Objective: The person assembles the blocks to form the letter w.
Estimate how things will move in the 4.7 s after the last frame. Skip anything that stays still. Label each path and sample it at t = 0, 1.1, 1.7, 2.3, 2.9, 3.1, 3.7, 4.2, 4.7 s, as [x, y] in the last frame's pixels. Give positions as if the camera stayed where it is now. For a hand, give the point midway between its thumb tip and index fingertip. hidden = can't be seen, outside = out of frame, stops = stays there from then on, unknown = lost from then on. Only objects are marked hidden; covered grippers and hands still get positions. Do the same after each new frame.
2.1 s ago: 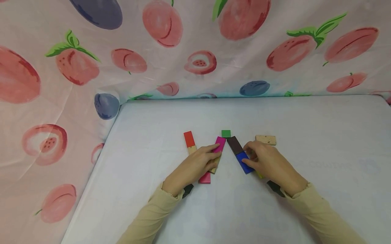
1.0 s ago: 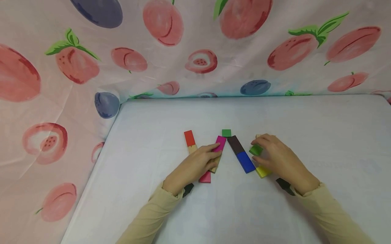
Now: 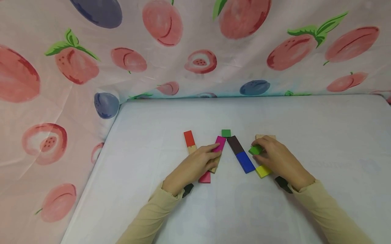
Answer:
light green square block: [255, 150] [255, 154] [256, 160] [253, 168] [255, 172] [255, 174] [253, 177] [256, 177] [257, 176]
right hand: [255, 152] [255, 155] [255, 162] [253, 172] [254, 176] [255, 177] [253, 180] [255, 180] [257, 180]

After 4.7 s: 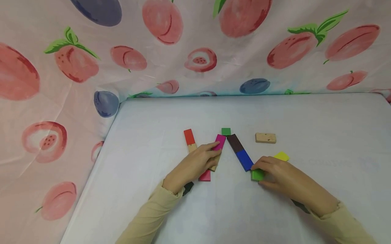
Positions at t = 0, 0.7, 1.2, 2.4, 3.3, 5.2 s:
long yellow block: [281, 157] [281, 157] [281, 157] [272, 164] [273, 163] [265, 158]
right hand: [257, 178] [258, 179] [258, 178] [266, 163] [271, 164] [264, 161]

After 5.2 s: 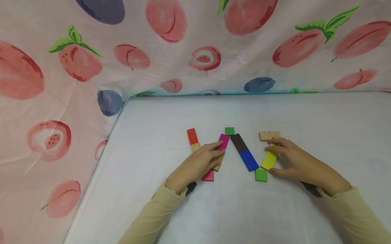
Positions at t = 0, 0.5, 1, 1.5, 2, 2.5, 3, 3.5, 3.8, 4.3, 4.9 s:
right hand: [268, 161] [268, 162] [270, 156] [271, 146] [269, 139] [267, 136] [266, 136] [265, 136] [265, 136] [268, 135] [271, 134]

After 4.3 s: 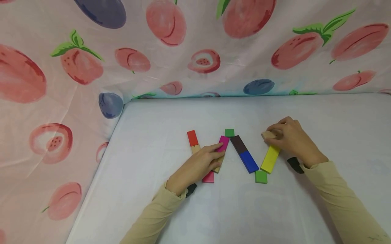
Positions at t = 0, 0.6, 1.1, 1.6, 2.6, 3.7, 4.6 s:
plain wooden block with dots: [270, 136] [273, 134] [275, 135] [277, 136] stops
right hand: [267, 136] [271, 135] [273, 136] [275, 137] [275, 139] [275, 142] [275, 143]

